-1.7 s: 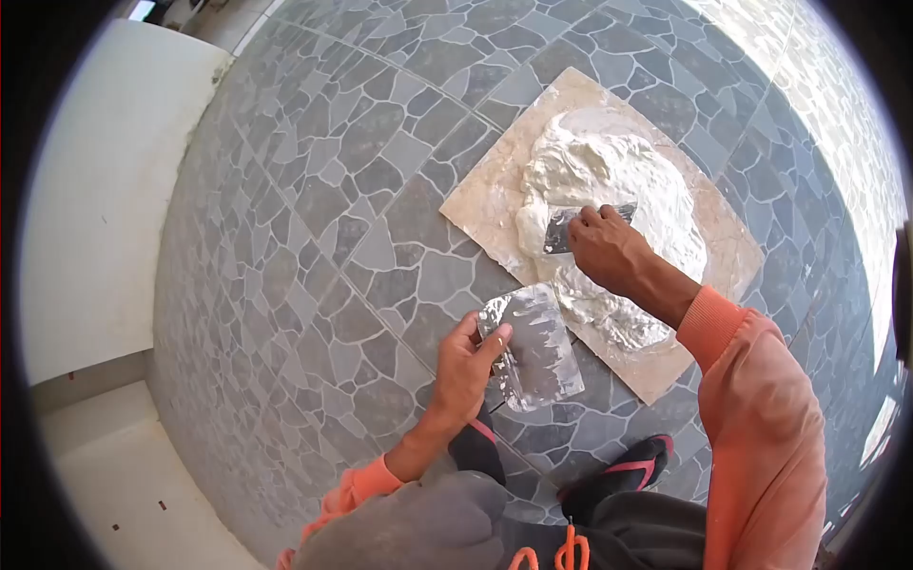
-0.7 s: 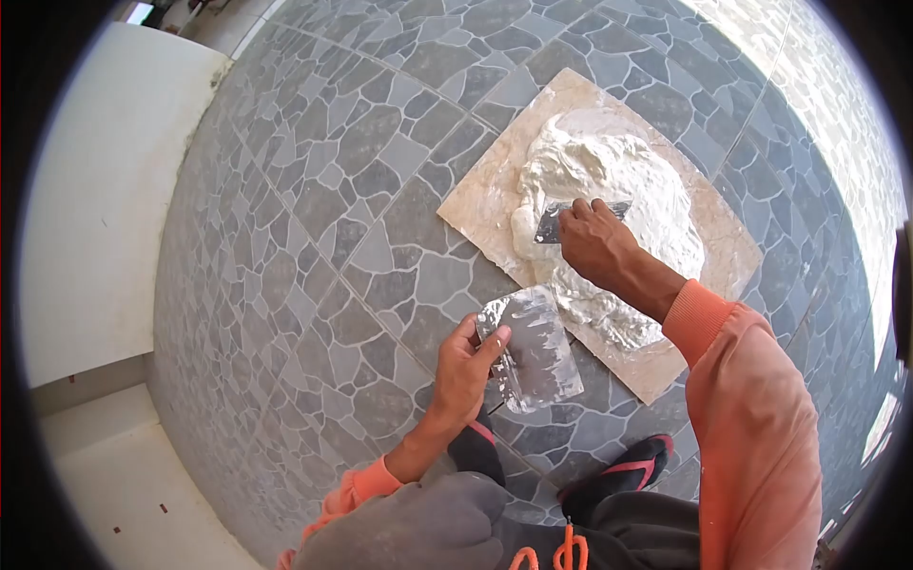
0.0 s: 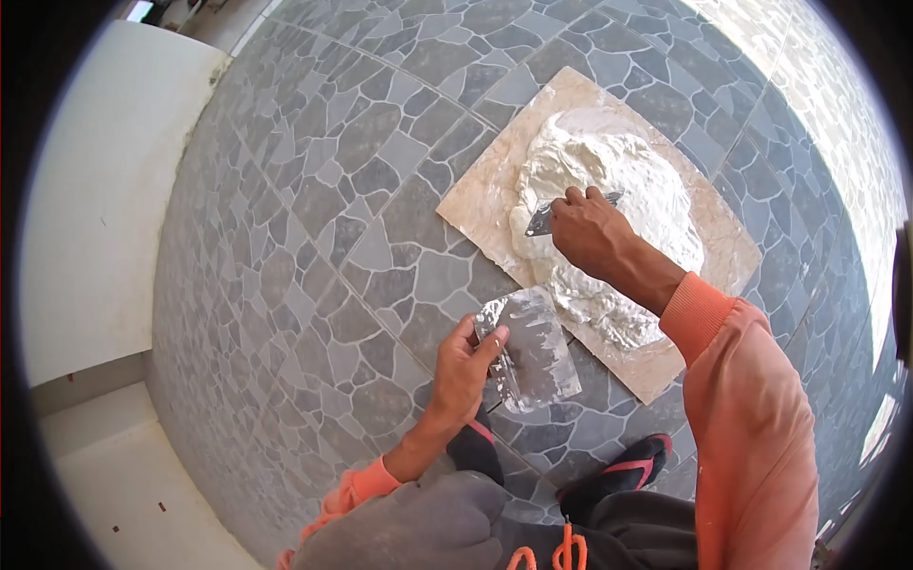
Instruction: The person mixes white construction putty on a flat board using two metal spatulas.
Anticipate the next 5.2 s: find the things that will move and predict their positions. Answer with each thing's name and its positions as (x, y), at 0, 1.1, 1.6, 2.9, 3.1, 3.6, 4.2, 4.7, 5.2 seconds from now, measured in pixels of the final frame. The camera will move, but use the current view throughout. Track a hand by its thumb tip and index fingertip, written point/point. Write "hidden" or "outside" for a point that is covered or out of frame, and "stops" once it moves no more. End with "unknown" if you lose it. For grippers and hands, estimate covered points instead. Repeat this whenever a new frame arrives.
dark metal putty spatula: (562, 215) (590, 194) (579, 220) (607, 212) (613, 195) (614, 216) (627, 231) (614, 223) (612, 181)
right hand: (570, 237)/(571, 231) (602, 215)/(604, 209) (593, 241)/(597, 236) (621, 234)/(624, 227) (626, 216)/(630, 211) (628, 241)/(631, 236) (643, 252)/(646, 249) (630, 239)/(633, 240) (631, 207)/(631, 205)

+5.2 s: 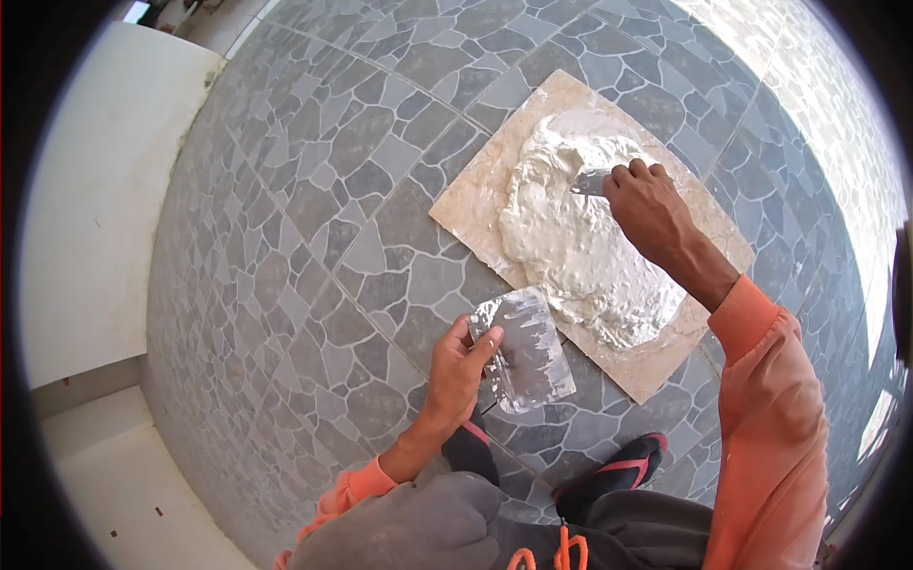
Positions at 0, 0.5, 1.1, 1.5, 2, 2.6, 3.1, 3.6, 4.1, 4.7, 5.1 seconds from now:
dark metal putty spatula: (602, 182) (597, 216) (593, 177) (598, 196) (603, 203) (606, 200) (597, 164) (594, 204) (583, 183) (580, 202) (572, 186)
right hand: (621, 208)/(622, 206) (612, 235)/(615, 232) (610, 200)/(608, 188) (613, 218)/(613, 211) (622, 218)/(624, 219) (623, 220)/(625, 220) (616, 188)/(619, 186) (607, 225)/(610, 222) (603, 203)/(604, 199) (597, 216)/(600, 212) (590, 205)/(591, 198)

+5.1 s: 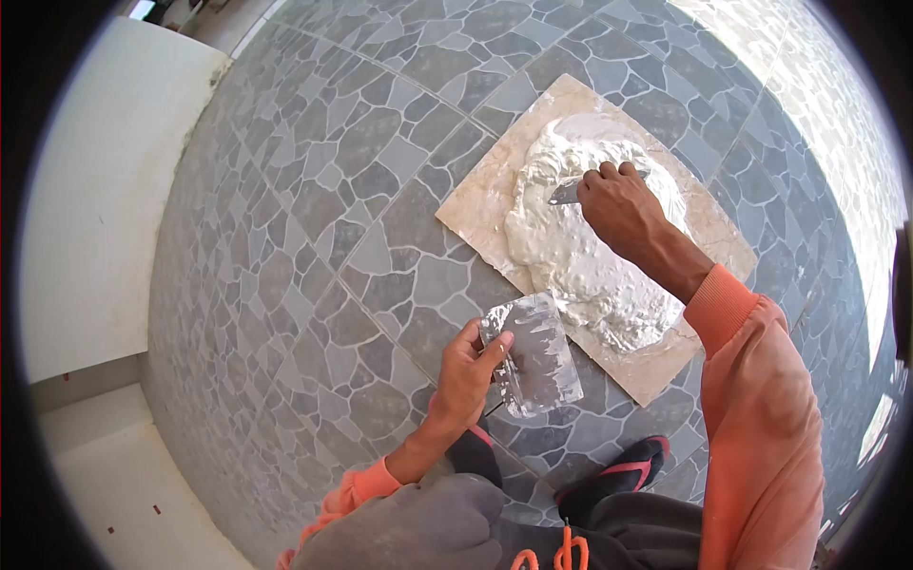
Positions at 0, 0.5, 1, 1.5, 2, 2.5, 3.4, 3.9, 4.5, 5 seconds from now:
dark metal putty spatula: (579, 190) (596, 206) (593, 189) (589, 203) (592, 199) (607, 180) (594, 184) (595, 179) (571, 180) (575, 200)
right hand: (597, 209)/(598, 202) (608, 225)/(610, 221) (615, 204)/(613, 201) (603, 223)/(603, 216) (613, 204)/(613, 206) (621, 199)/(622, 194) (614, 192)/(618, 192) (610, 200)/(613, 200) (591, 194)/(591, 187) (595, 218)/(594, 213)

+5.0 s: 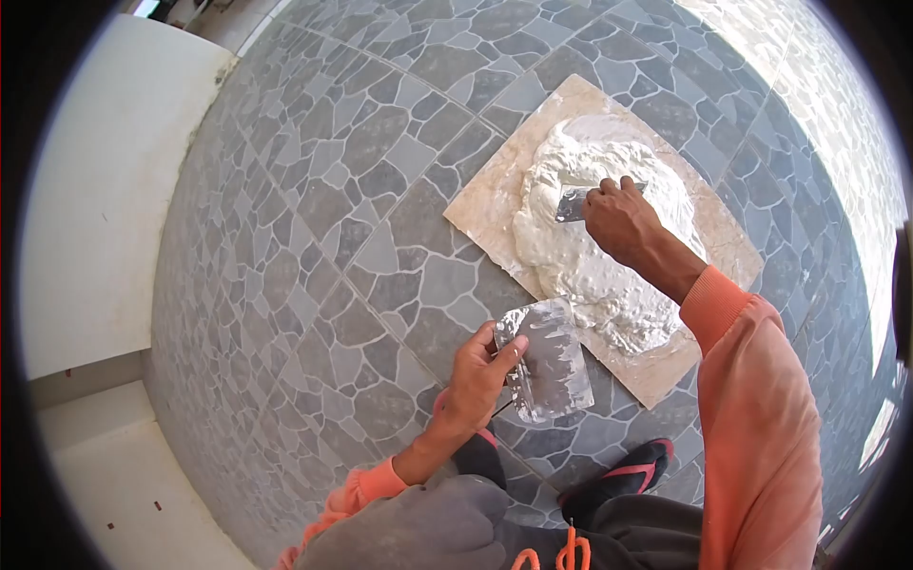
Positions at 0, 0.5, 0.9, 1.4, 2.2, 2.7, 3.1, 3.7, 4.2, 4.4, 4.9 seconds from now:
dark metal putty spatula: (585, 202) (573, 191) (566, 179) (566, 202) (581, 195) (571, 170) (577, 182) (568, 172) (557, 191) (562, 186) (569, 179)
right hand: (605, 220)/(603, 216) (593, 201)/(596, 197) (588, 193)/(585, 184) (577, 220)/(577, 215) (601, 211)/(603, 206) (592, 185)/(594, 182) (592, 196)/(595, 196) (589, 187)/(593, 182) (572, 202)/(573, 198) (579, 190)/(584, 190) (587, 188)/(590, 188)

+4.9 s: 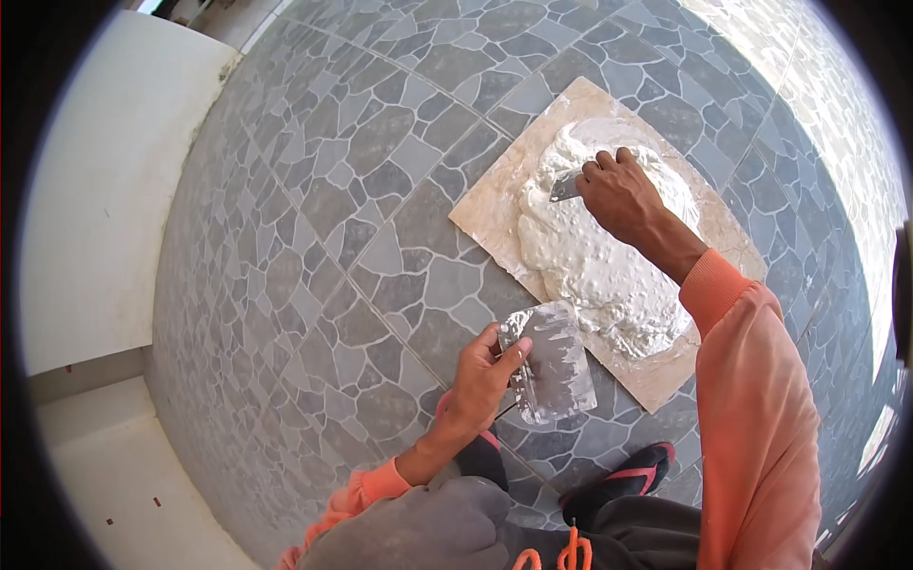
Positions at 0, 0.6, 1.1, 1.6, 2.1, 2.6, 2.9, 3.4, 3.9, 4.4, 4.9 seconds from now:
wide metal putty spatula: (548, 362) (548, 362) (548, 363) (548, 364) (538, 342) (552, 281) (666, 248) (716, 211) (684, 225) (648, 254) (660, 258)
dark metal putty spatula: (576, 182) (582, 167) (597, 189) (619, 176) (618, 177) (641, 199) (690, 253) (716, 254) (757, 261) (741, 279) (711, 276)
left hand: (526, 344)/(528, 334) (526, 343)/(528, 337) (525, 345)/(526, 336) (526, 340)/(528, 330) (525, 324)/(513, 310) (560, 268)/(550, 226) (686, 226)/(658, 182) (712, 232)/(702, 201) (669, 234)/(669, 212) (617, 246)/(639, 244) (621, 251)/(650, 252)
right hand: (594, 192)/(597, 192) (604, 180)/(606, 182) (616, 202)/(616, 203) (649, 187)/(642, 183) (635, 193)/(635, 191) (667, 222)/(661, 216) (698, 243)/(686, 245) (723, 259)/(715, 270) (779, 274)/(768, 273) (774, 304)/(760, 280) (748, 309)/(732, 287)

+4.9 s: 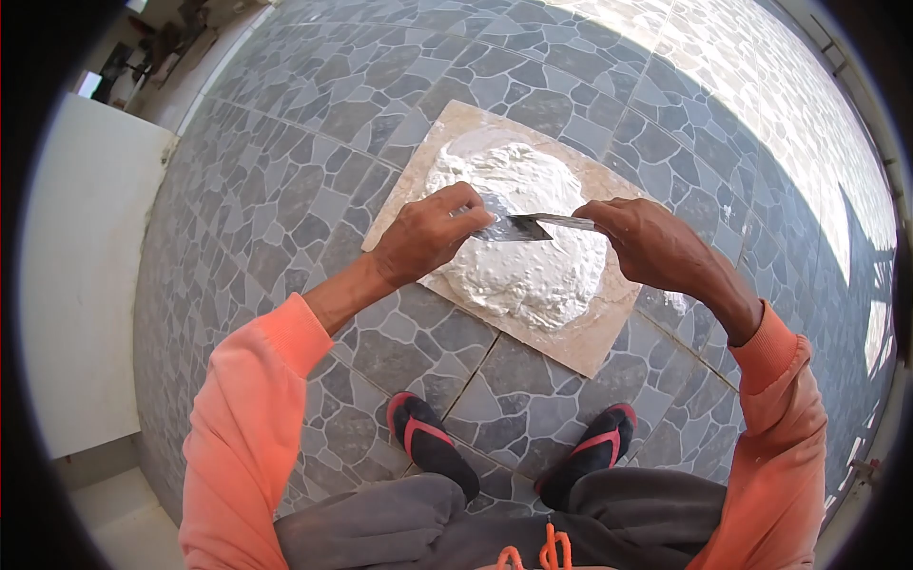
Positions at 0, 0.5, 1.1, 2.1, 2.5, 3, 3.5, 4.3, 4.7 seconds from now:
wide metal putty spatula: (502, 221) (513, 183) (514, 191) (476, 217) (513, 220) (539, 243) (563, 262) (527, 199) (526, 207)
dark metal putty spatula: (559, 221) (562, 213) (565, 206) (613, 350) (599, 346) (576, 321) (570, 297) (596, 316) (555, 351)
left hand: (469, 226)/(487, 217) (496, 192)/(501, 171) (501, 197)/(506, 179) (481, 196)/(475, 185) (521, 205)/(520, 184) (541, 234)/(542, 215) (569, 258)/(565, 242) (535, 191)/(528, 174) (536, 199)/(529, 180)
right hand: (610, 236)/(586, 223) (601, 216)/(583, 207) (621, 219)/(599, 200) (626, 362)/(623, 357) (605, 361)/(606, 359) (579, 330)/(576, 320) (574, 296)/(569, 290) (609, 331)/(602, 323) (561, 364)/(559, 366)

